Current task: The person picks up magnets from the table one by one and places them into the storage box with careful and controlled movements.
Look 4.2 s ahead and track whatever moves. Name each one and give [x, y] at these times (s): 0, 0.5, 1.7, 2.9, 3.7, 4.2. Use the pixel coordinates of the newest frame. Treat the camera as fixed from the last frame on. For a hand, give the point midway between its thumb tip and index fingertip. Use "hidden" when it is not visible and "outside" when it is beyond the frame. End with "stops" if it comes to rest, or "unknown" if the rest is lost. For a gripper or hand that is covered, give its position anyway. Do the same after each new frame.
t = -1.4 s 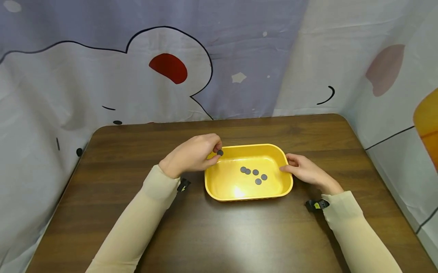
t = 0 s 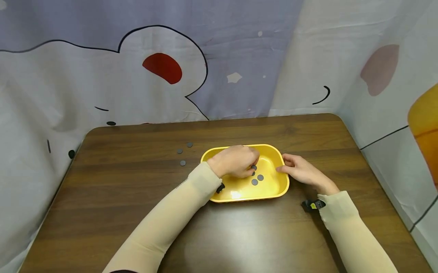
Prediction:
small gray disc magnet: [183, 163] [183, 163] [183, 163] [183, 163] [183, 160] [203, 152]
left hand: [250, 166] [253, 167] [201, 154] [183, 163] [183, 159] [199, 153]

